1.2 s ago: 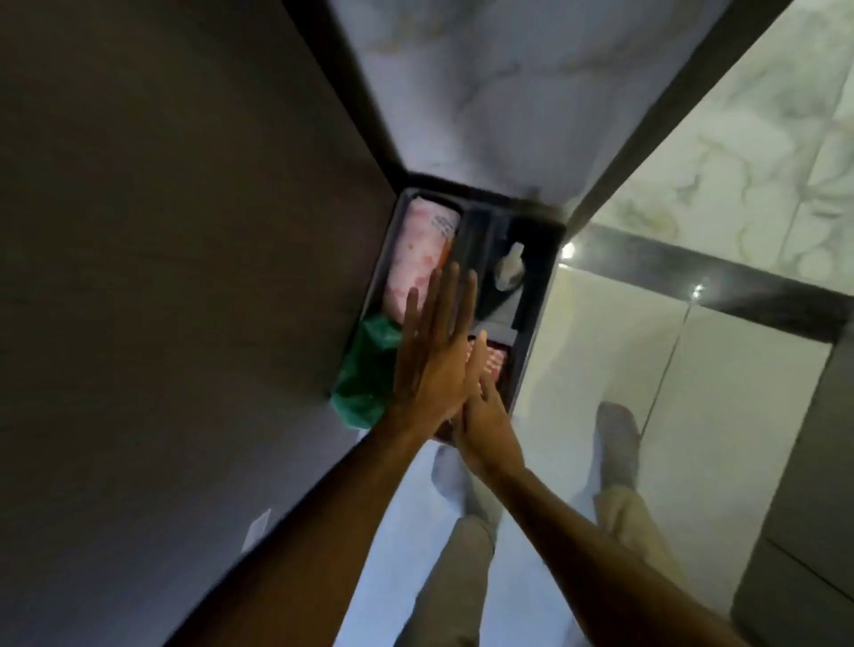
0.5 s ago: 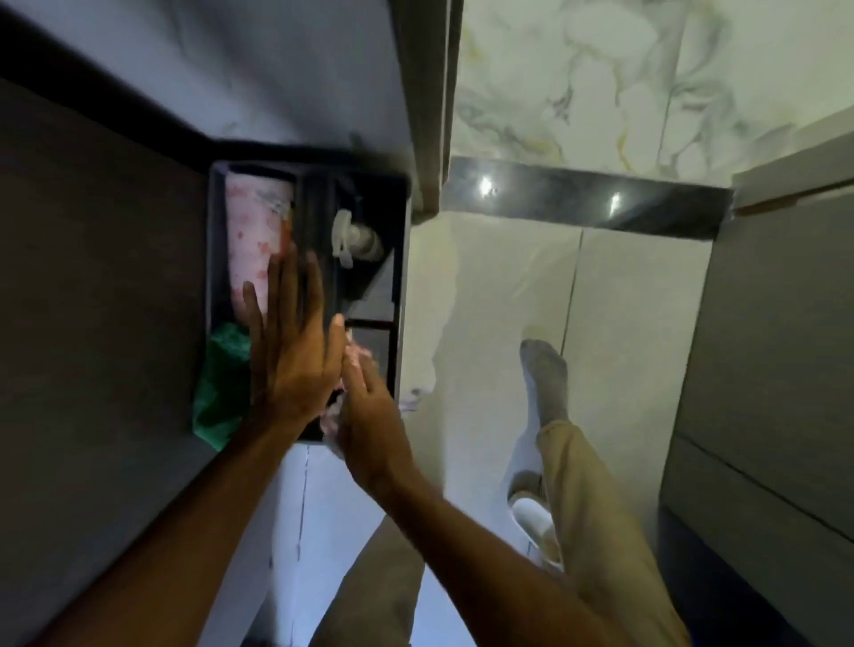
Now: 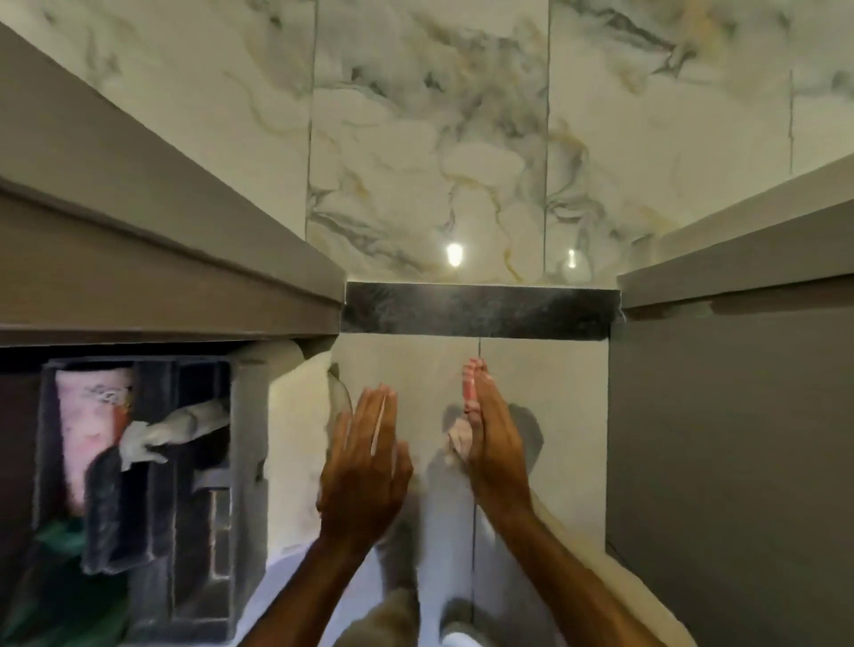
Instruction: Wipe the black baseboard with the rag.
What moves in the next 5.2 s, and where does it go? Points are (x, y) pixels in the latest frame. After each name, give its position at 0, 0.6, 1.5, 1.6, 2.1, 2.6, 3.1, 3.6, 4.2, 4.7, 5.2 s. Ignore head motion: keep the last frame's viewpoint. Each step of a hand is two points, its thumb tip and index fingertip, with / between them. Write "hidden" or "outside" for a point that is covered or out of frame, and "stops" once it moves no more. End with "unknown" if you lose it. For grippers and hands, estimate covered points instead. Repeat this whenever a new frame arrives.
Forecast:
pink and white checked rag: (468, 404) (428, 311) (376, 319) (396, 332) (390, 332) (422, 347) (478, 332) (529, 336) (584, 318) (580, 340) (545, 340)
left hand: (404, 438)/(390, 400) (408, 378)/(394, 355) (387, 381)/(366, 361) (389, 381)/(367, 361) (388, 380)/(371, 360) (411, 380)/(394, 357) (440, 376)/(427, 350) (474, 373)/(468, 343) (487, 375)/(485, 346) (483, 375)/(481, 344) (473, 373)/(466, 346)
right hand: (466, 419)/(474, 374) (426, 331)/(426, 309) (380, 341)/(371, 317) (399, 352)/(388, 328) (392, 354)/(381, 329) (426, 364)/(413, 340) (469, 352)/(469, 326) (513, 353)/(522, 326) (566, 328)/(586, 309) (562, 350)/(583, 333) (531, 356)/(550, 332)

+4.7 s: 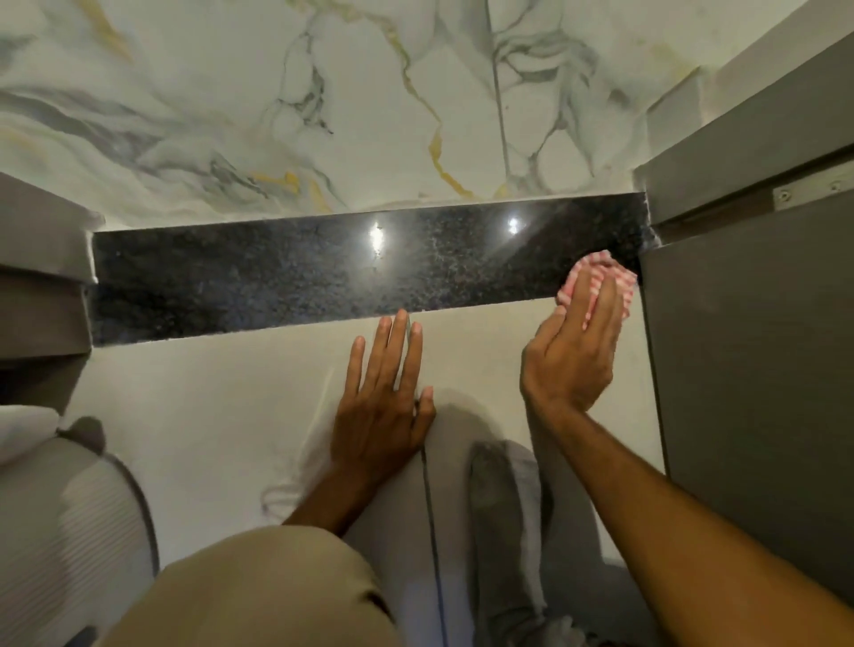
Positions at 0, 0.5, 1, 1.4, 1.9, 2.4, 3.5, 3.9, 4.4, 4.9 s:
pink and white checked rag: (596, 288) (533, 297) (393, 277) (402, 220) (407, 245) (288, 277) (219, 247) (240, 286) (265, 336) hidden
left hand: (423, 384)/(409, 324) (402, 385)/(381, 333) (344, 402)/(320, 355) (333, 404)/(305, 352) (225, 426)/(185, 380) (211, 426)/(159, 382) (197, 426)/(145, 395) stops
right hand: (564, 311)/(599, 273) (510, 333)/(540, 280) (382, 322)/(385, 263) (379, 253)/(417, 205) (382, 272)/(410, 223) (282, 321)/(271, 262) (200, 285)/(192, 220) (243, 340)/(216, 283) (255, 378)/(242, 319) unknown

